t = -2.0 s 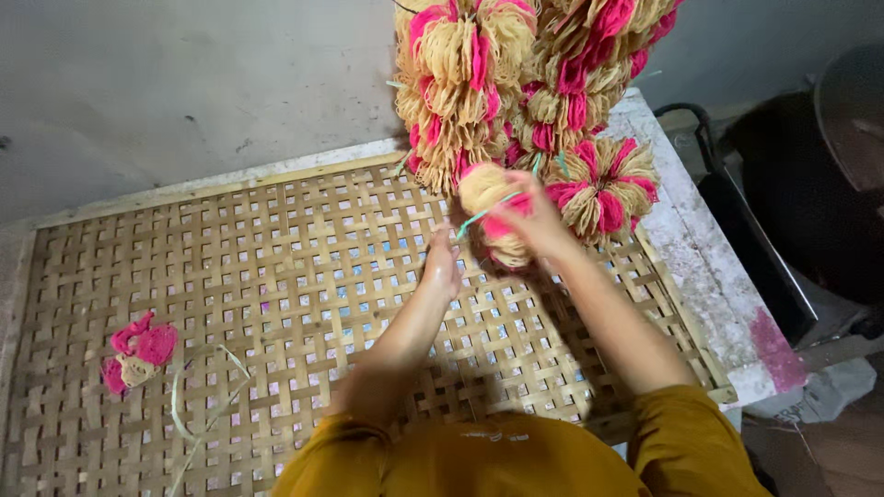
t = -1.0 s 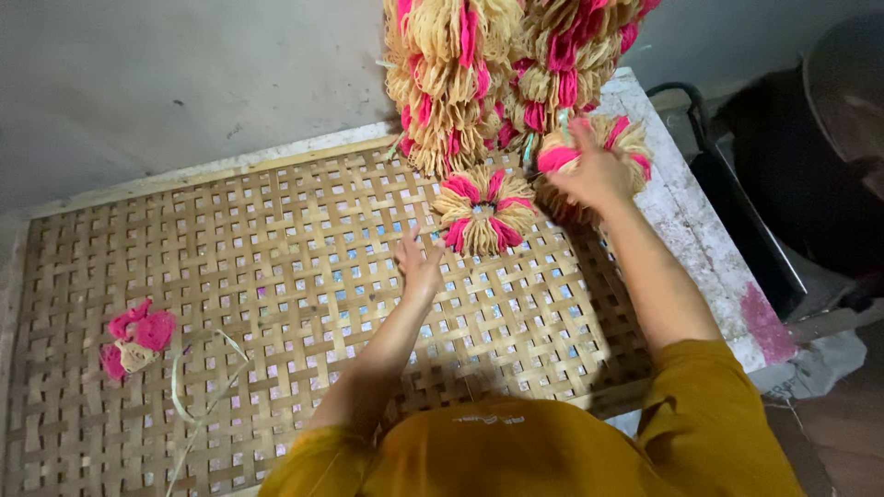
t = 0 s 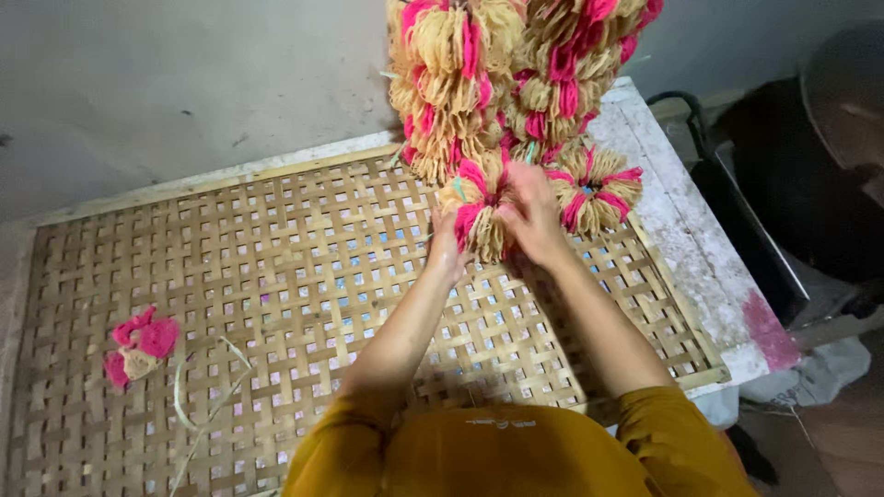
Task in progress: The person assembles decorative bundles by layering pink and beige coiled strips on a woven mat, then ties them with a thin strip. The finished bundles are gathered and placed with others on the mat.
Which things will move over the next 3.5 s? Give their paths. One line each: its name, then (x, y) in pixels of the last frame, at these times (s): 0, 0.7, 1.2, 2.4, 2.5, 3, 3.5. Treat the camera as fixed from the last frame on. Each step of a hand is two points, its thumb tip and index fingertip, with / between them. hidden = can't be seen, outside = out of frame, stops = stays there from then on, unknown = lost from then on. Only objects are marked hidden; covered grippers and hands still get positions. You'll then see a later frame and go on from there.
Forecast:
pink and beige ring bundle: (591, 188) (590, 175) (527, 145) (495, 176) stops
left hand: (451, 208)/(454, 205) (435, 222)/(439, 216) (436, 203)/(473, 200) (401, 115)/(376, 119) (409, 85)/(369, 87) (428, 171)/(410, 157) (386, 229)/(361, 206)
right hand: (499, 209)/(516, 164) (565, 199)/(581, 160) (520, 209)/(532, 150) (597, 238)/(610, 218) (599, 241)/(613, 221) (601, 180)/(622, 150) outside

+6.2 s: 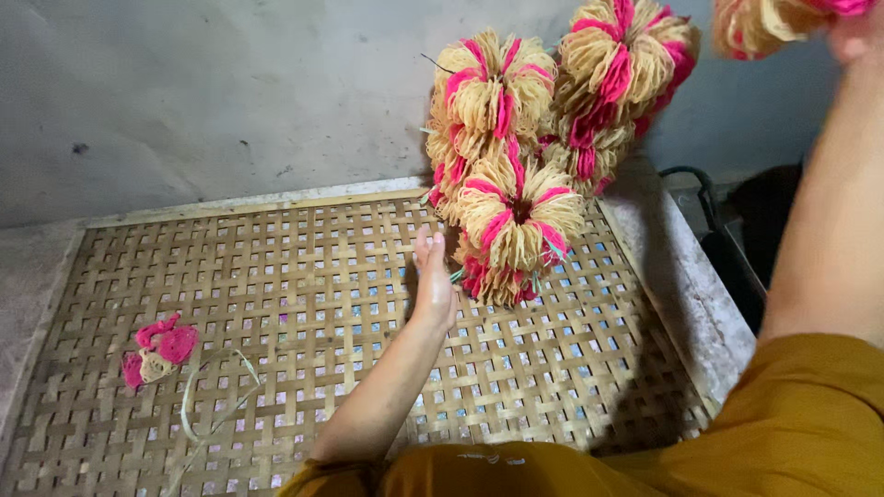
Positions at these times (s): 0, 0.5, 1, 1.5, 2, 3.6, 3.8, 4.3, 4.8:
pink and beige ring bundle: hidden (539, 154) (518, 166) (532, 175) stops
left hand: (437, 238)/(428, 228) (449, 216)/(455, 203) (475, 180)/(454, 176) (417, 215)/(403, 202) (432, 152)/(401, 127) (522, 157)/(504, 134) (520, 164)/(520, 120) (538, 163)/(536, 117) (542, 155)/(541, 110)

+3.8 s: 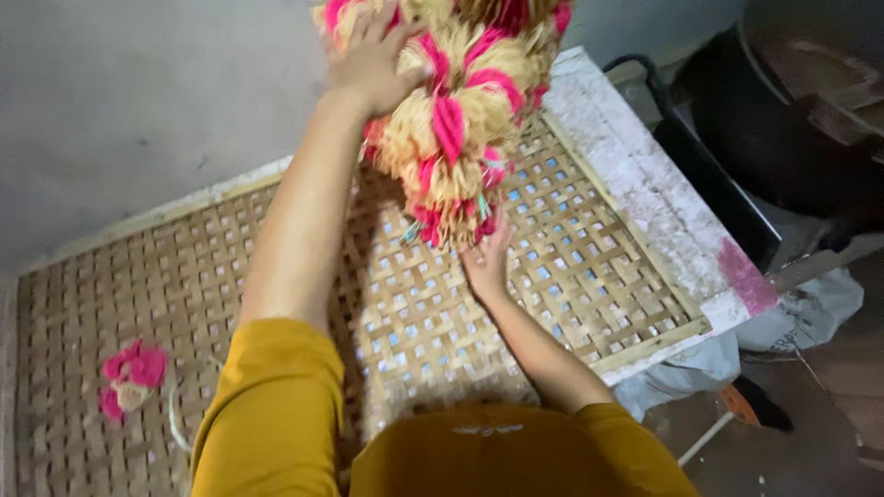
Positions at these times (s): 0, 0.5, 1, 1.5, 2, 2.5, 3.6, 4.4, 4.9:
pink and beige ring bundle: (453, 94) (453, 94) (453, 94) (453, 94) (453, 94) (453, 94) (610, 75) (549, 142) (549, 142)
left hand: (427, 77)/(416, 26) (445, 70)/(433, 19) (448, 60)/(437, 10) (442, 60)/(432, 11) (387, 130)/(378, 103) (406, 239)/(399, 217) (392, 285)/(378, 255) (485, 193)/(489, 156) (452, 250)/(448, 225)
right hand: (464, 242)/(507, 203) (545, 117)/(573, 100) (547, 70)/(584, 38) outside outside outside (680, 19)/(635, 20) (524, 24)/outside unknown

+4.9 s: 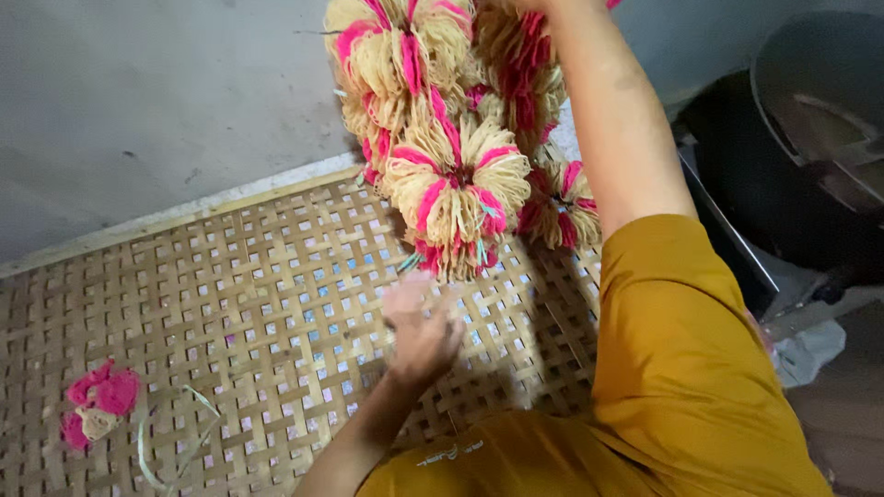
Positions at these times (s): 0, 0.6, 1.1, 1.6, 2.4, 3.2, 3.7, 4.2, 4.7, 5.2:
pink and beige ring bundle: (610, 39) (689, 120) (574, 195) (567, 206) (567, 206) (567, 206) hidden hidden hidden hidden
pink and beige ring bundle: hidden (542, 18) (542, 18) (542, 18) (689, 24) (597, 166) (587, 172) (587, 172) (587, 172) hidden
pink and beige ring bundle: (401, 39) (401, 39) (401, 39) (401, 39) (401, 39) (401, 39) (404, 27) (490, 73) (595, 129) (595, 119)
left hand: (459, 310)/(458, 287) (574, 254)/(571, 207) (551, 297)/(556, 262) (572, 270)/(584, 231) (390, 349)/(391, 324) (394, 372)/(395, 344) (488, 260)/(477, 215) (484, 243)/(475, 190) (471, 254)/(464, 195) (392, 223)/(435, 210)

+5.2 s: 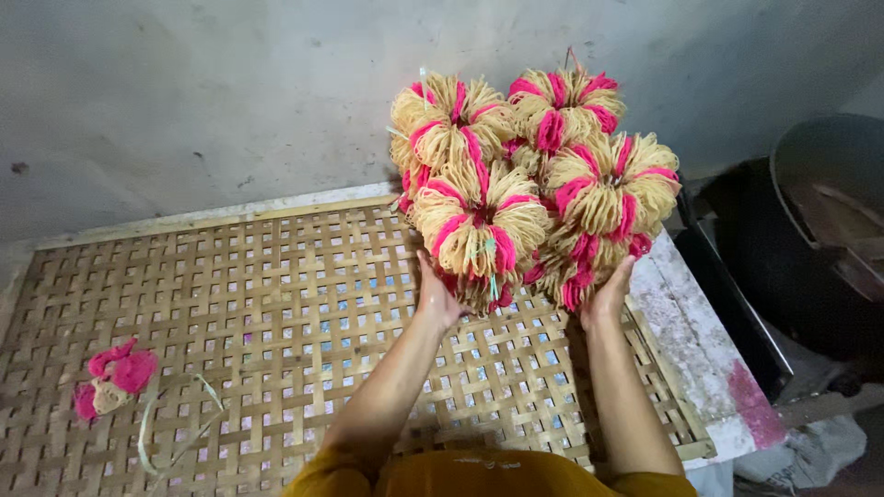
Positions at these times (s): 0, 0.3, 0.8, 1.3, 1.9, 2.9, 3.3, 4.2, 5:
loose pink and beige coiled pieces: (115, 381) (115, 381) (115, 381) (115, 381) (136, 372) (118, 428) (120, 453) outside (518, 480)
thin pale tying strip: (181, 431) (181, 431) (181, 431) (181, 431) (181, 431) (181, 431) (181, 431) (181, 431) outside
left hand: (417, 252)/(457, 247) (400, 267)/(418, 271) (341, 492)/(323, 460) outside (66, 416)/outside (34, 453)/(19, 440) (28, 481)/(38, 454) outside outside
right hand: (635, 257)/(613, 247) (666, 271)/(660, 270) (460, 340)/(499, 293) (389, 478)/(402, 428) (184, 477)/(184, 437) (100, 483)/(59, 435) (77, 483)/(85, 445) outside (516, 480)/(510, 456)

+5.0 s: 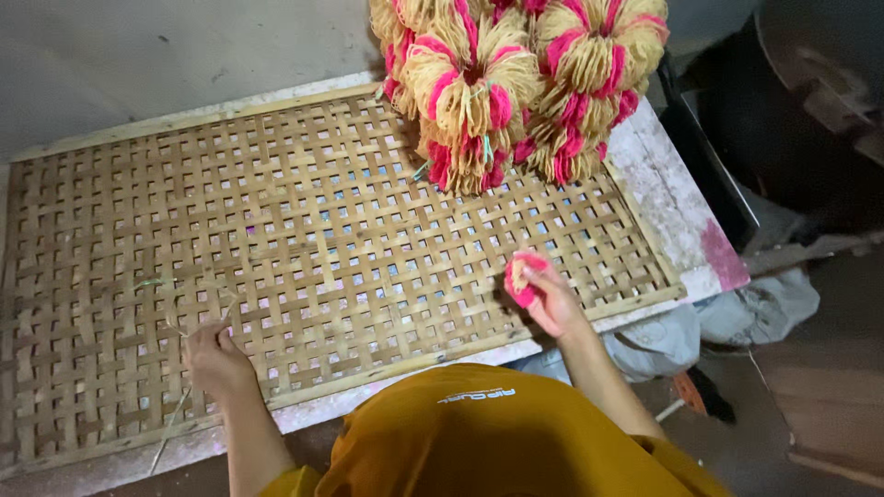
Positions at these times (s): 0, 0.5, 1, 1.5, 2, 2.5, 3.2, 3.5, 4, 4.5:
loose pink and beige coiled pieces: (525, 277) (463, 278) (740, 177) (663, 202) (673, 198) (673, 198) (673, 198) (673, 198) hidden hidden
left hand: (225, 332)/(223, 323) (406, 277)/(408, 268) (415, 268)/(420, 257) (419, 290)/(421, 277) (483, 100)/(487, 90) (505, 58)/(503, 51) (499, 65)/(503, 50) (498, 68)/(500, 54) (503, 66)/(501, 59) (495, 68)/(498, 54)
right hand: (525, 268)/(519, 255) (460, 286)/(450, 266) (712, 175)/(727, 167) (647, 193)/(652, 170) (557, 55)/(555, 49) (530, 61)/(530, 52) (526, 67)/(530, 54) (522, 70)/(528, 52) (522, 63)/(528, 52) (529, 64)/(529, 54)

